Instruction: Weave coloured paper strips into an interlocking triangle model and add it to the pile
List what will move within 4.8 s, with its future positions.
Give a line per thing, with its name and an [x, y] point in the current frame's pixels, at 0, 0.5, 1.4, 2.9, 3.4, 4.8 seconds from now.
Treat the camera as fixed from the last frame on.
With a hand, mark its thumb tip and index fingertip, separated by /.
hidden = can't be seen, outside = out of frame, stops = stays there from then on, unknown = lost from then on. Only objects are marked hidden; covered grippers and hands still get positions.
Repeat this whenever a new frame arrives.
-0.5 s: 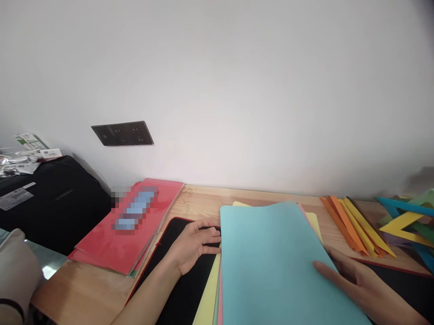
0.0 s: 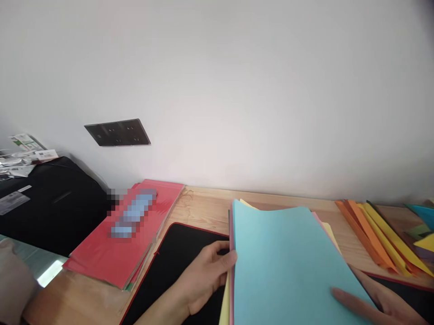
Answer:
stack of coloured paper with light blue top sheet: [290, 275] [297, 287] [276, 298] [314, 274] [312, 320] [312, 265]
left hand: [239, 252]/[240, 245] [248, 267]/[248, 246] [257, 276]/[250, 244] unknown

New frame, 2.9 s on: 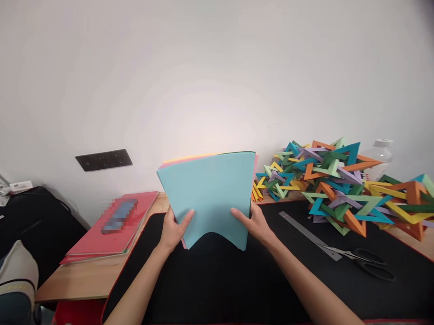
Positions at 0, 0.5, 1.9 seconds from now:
stack of coloured paper with light blue top sheet: [210, 197] [210, 211] [215, 199]
left hand: [194, 209]/[189, 201] [187, 202]/[186, 205] [198, 213]/[199, 212]
right hand: [231, 209]/[228, 201] [229, 208]/[225, 207] [236, 220]/[236, 228]

